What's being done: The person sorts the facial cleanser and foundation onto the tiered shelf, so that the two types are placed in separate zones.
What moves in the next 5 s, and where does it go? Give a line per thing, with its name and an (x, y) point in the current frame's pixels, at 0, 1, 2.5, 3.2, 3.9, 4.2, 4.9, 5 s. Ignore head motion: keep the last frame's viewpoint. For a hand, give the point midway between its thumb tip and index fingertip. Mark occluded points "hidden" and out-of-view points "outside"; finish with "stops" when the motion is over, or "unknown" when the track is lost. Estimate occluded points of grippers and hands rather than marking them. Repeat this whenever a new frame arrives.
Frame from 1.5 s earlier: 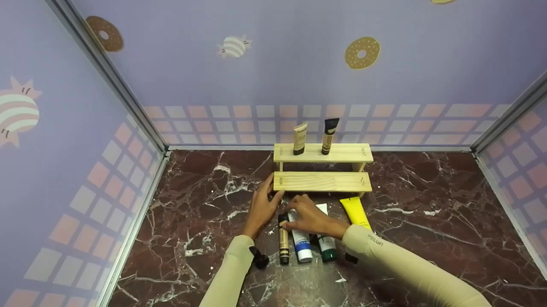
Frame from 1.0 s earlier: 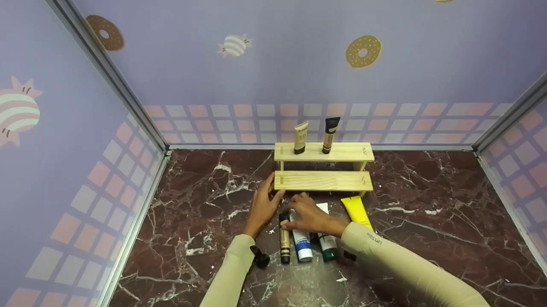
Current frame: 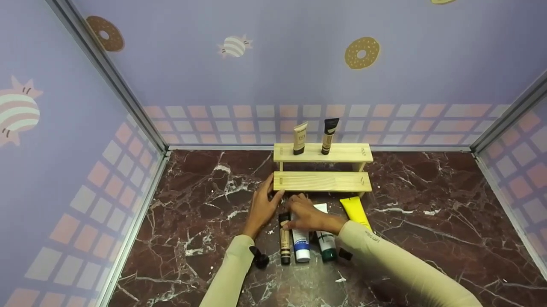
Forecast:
black and tan foundation tube: (285, 240) (286, 240) (291, 236) (310, 218) (328, 201) (335, 194) (352, 172) (353, 169)
right hand: (281, 218) (283, 217) (287, 225) (308, 206) (327, 191) (333, 184) (353, 162) (354, 160)

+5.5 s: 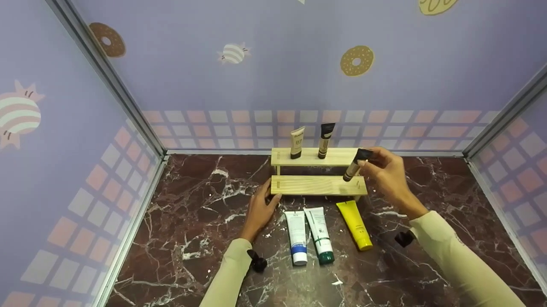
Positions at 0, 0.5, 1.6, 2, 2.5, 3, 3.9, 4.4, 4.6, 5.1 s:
black and tan foundation tube: (356, 165) (361, 153) (357, 143) stops
right hand: (356, 156) (362, 144) (357, 134) (354, 132) (352, 133) (352, 131) (357, 141) (359, 157) (358, 163) (357, 174)

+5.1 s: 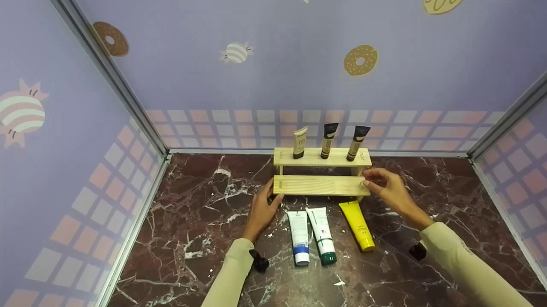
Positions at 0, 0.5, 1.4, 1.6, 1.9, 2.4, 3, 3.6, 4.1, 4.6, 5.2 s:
right hand: (360, 174) (366, 179) (369, 194) (367, 198) (363, 205) (360, 209) (353, 213) (350, 216) (347, 217) stops

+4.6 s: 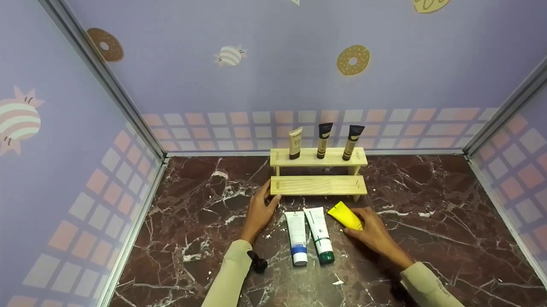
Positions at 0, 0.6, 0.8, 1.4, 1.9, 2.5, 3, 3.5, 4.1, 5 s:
yellow cleanser tube: (351, 222) (351, 221) (351, 221) (354, 222) (356, 220) (360, 213) (355, 208) (342, 200) (326, 191) (311, 184)
right hand: (344, 216) (344, 218) (344, 218) (348, 214) (349, 210) (352, 204) (350, 200) (336, 193) (321, 186) (306, 177)

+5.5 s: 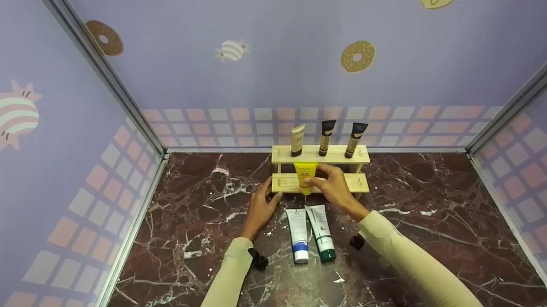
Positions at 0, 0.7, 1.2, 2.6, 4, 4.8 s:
yellow cleanser tube: (305, 178) (299, 171) stops
right hand: (301, 171) (294, 165) (292, 164) (318, 178) (325, 209) (324, 213)

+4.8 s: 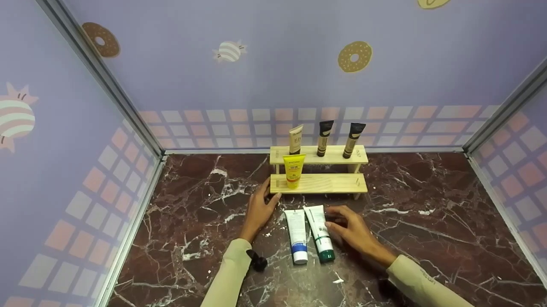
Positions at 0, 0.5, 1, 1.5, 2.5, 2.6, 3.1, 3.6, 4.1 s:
right hand: (323, 214) (322, 215) (320, 217) (318, 218) (313, 221) (312, 223) (314, 224) (320, 222) (323, 221)

